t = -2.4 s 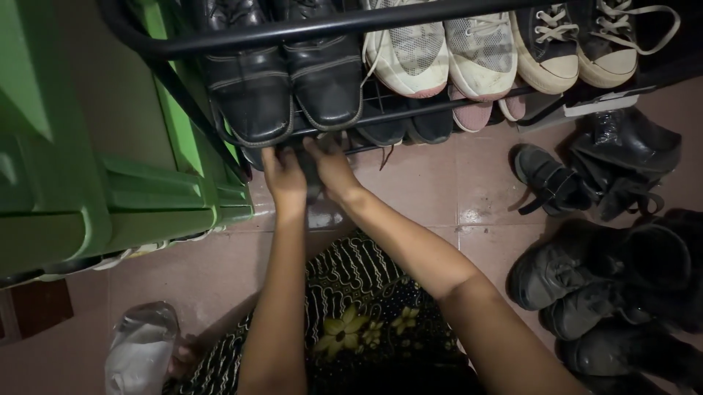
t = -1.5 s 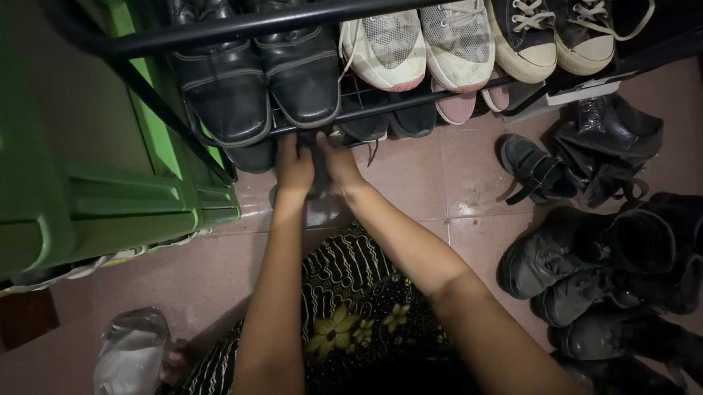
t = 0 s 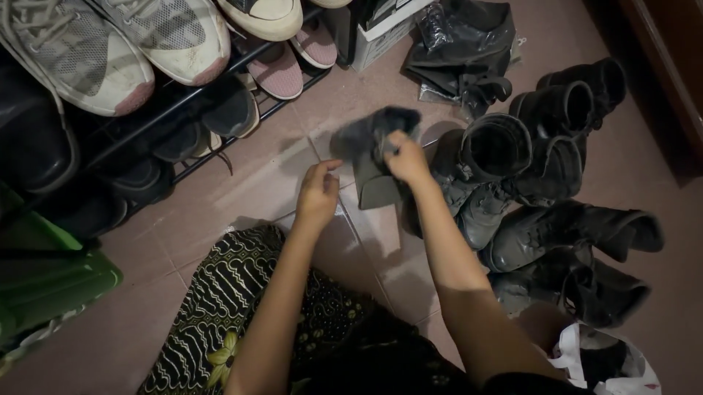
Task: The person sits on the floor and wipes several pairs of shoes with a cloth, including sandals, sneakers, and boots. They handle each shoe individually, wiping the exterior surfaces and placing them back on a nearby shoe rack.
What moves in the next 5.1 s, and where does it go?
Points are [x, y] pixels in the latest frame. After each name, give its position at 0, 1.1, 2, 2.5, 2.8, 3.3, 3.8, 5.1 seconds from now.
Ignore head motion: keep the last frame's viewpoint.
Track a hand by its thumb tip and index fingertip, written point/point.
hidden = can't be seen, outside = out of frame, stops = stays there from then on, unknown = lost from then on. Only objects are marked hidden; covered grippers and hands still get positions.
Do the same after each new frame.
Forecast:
olive-grey cloth: [377, 184] [374, 207] [401, 183] [384, 141] [385, 142] [398, 163] [391, 159] [374, 186]
small black strap shoe: [371, 137] [342, 188] [351, 181] [346, 187] [353, 190] [351, 180] [342, 191] [340, 190]
left hand: [335, 179]/[338, 162] [352, 196]/[341, 185] [338, 177]/[332, 166] [332, 178]/[338, 170] [335, 185]/[344, 178] [323, 179]/[337, 172] [354, 195]/[354, 183] [373, 236]/[359, 217]
right hand: [388, 153]/[387, 143] [368, 209]/[375, 195] [425, 185]/[419, 179] [412, 143]/[417, 134] [412, 141]/[418, 137] [417, 163]/[426, 152] [392, 140]/[400, 145] [371, 182]/[377, 156]

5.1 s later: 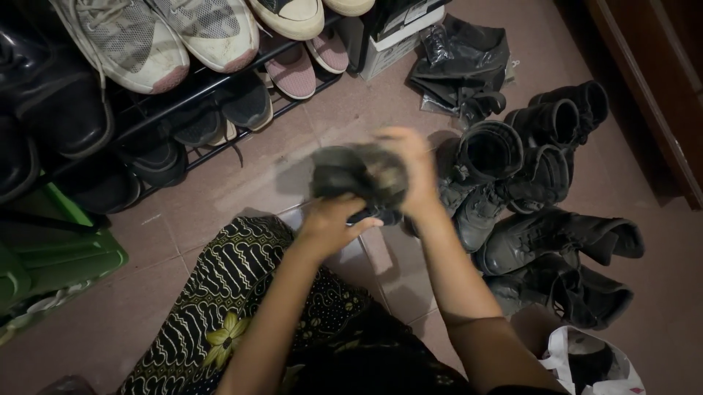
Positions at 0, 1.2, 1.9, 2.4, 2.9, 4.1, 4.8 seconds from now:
olive-grey cloth: [379, 173] [400, 170] [179, 115] [50, 121] [204, 139] [211, 183] [185, 182]
small black strap shoe: [346, 181] [330, 165] [56, 125] outside outside stops
small black strap shoe: [154, 157] [154, 157] [154, 157] [154, 157] [154, 157] [164, 161] [154, 124]
left hand: [375, 227]/[362, 210] [359, 203]/[351, 195] [53, 157]/outside [24, 166]/outside [25, 182]/outside [210, 182]/[180, 169] [170, 174]/[126, 125]
right hand: [376, 171]/[382, 146] [390, 165]/[399, 155] [154, 130]/[162, 78] [39, 148]/[43, 106] [206, 154]/[186, 118] [211, 161]/[190, 157] [205, 157]/[169, 139]

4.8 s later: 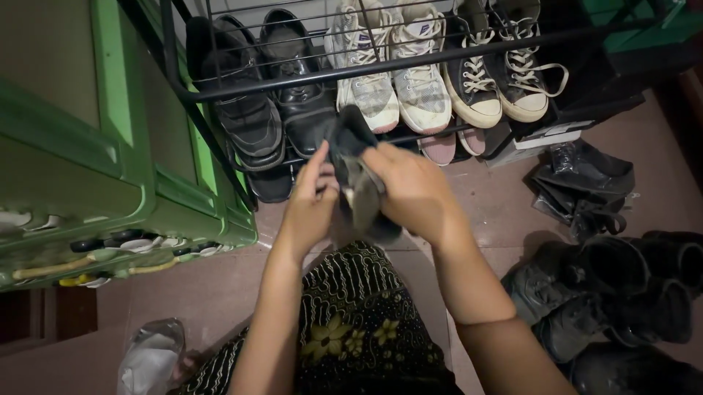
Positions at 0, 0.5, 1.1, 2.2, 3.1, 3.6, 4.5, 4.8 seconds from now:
olive-grey cloth: [358, 197] [281, 109] [320, 126] [550, 306] [525, 295] [450, 244] [507, 313] [512, 304]
small black strap shoe: [360, 154] [296, 68] [290, 74] hidden hidden hidden hidden hidden
black combat boot: [573, 274] [573, 274] [573, 274] [572, 283] [442, 261] [441, 272] [449, 266] [456, 267]
left hand: [334, 188]/[325, 146] [304, 143]/[283, 110] [319, 153]/[285, 131] [517, 283]/[532, 279] [431, 277]/[436, 264] [419, 276]/[424, 266] [440, 285]/[438, 281] [445, 294]/[440, 282]
right hand: [378, 186]/[366, 166] [298, 94]/[294, 66] [330, 133]/[331, 88] [559, 309]/[567, 293] [513, 316]/[522, 280] [442, 252]/[438, 247] [506, 322]/[521, 310] [497, 323]/[518, 309]

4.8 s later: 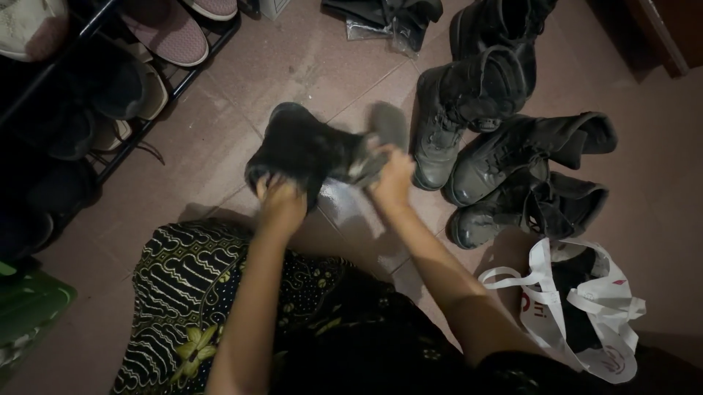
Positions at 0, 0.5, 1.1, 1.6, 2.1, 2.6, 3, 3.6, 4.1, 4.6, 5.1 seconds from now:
olive-grey cloth: [373, 148] [374, 142] [374, 116] [373, 107] [359, 97] [331, 151] [347, 143] [304, 152] [302, 147] [257, 156] [314, 168]
black combat boot: [305, 154] [309, 146] [307, 140] [298, 149] [292, 151] [292, 150] [304, 147] [304, 134] [291, 134] [290, 129] [276, 134]
left hand: [310, 187]/[303, 177] [326, 176]/[303, 172] [288, 148]/[287, 160] [276, 167]/[273, 169] [281, 179]/[277, 175] [280, 152]/[275, 169] [313, 190]/[307, 149] [272, 144]/[282, 155] [240, 145]/[255, 154] [199, 148]/[242, 142] [250, 155]/[248, 153]
right hand: [372, 174]/[380, 150] [335, 179]/[340, 147] [369, 147]/[374, 113] [362, 130]/[368, 102] [351, 136]/[353, 113] [334, 178]/[330, 157] [338, 166]/[355, 140] [290, 193]/[298, 144] [287, 183]/[286, 155] [247, 199]/[240, 144] [303, 201]/[315, 165]

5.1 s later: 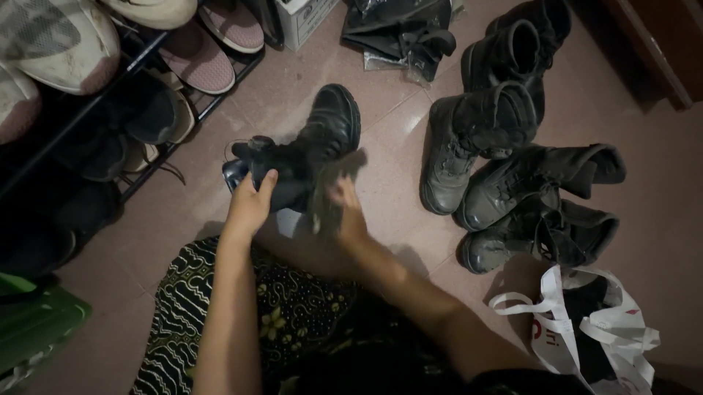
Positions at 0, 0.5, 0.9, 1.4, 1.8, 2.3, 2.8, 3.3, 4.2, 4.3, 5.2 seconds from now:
olive-grey cloth: [333, 187] [317, 88] [320, 213] [347, 187] [382, 169] [344, 152] [411, 142] [390, 108] [322, 153] [344, 158] [357, 143]
black combat boot: [302, 156] [303, 166] [309, 154] [320, 158] [319, 153] [324, 153] [338, 163] [327, 159] [311, 128] [302, 145] [292, 153]
left hand: [274, 173]/[271, 170] [277, 175]/[274, 168] [276, 171]/[277, 168] [297, 149]/[312, 150] [277, 132]/[312, 137] [338, 185]/[344, 156] [313, 142]/[340, 148] [271, 151]/[305, 144] [276, 167]/[279, 155] [265, 171]/[269, 161] [250, 178]/[261, 172]
right hand: [321, 218]/[334, 184] [327, 92]/[335, 64] [323, 241]/[309, 210] [337, 211]/[344, 178] [390, 180]/[397, 160] [340, 209]/[350, 154] [388, 209]/[405, 152] [383, 124]/[394, 98] [307, 214]/[301, 174] [354, 183]/[336, 160] [354, 140]/[356, 134]

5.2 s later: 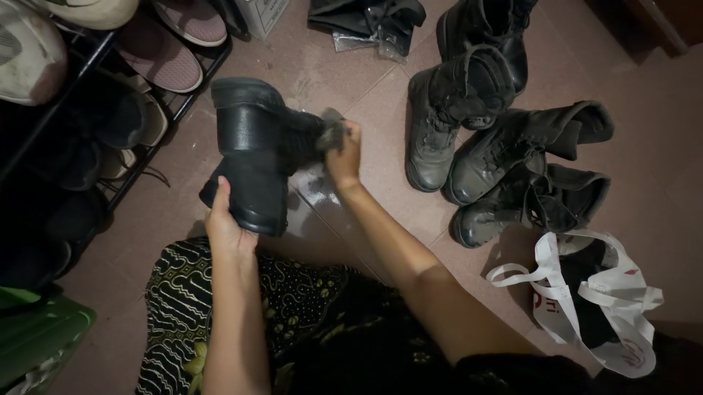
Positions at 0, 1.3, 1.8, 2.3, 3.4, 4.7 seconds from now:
olive-grey cloth: [332, 132] [321, 105] [348, 108] [344, 173] [361, 138] [343, 176]
black combat boot: [261, 148] [275, 148] [293, 165] [303, 167] [315, 194] [323, 199]
left hand: [220, 178]/[234, 171] [241, 173]/[253, 162] [295, 190]/[295, 183] [299, 220]/[318, 204] [329, 220]/[329, 213] [335, 231]/[338, 230]
right hand: [327, 130]/[330, 123] [316, 113]/[311, 99] [357, 116]/[353, 93] [335, 181]/[332, 174] [353, 147]/[362, 131] [345, 188]/[342, 168]

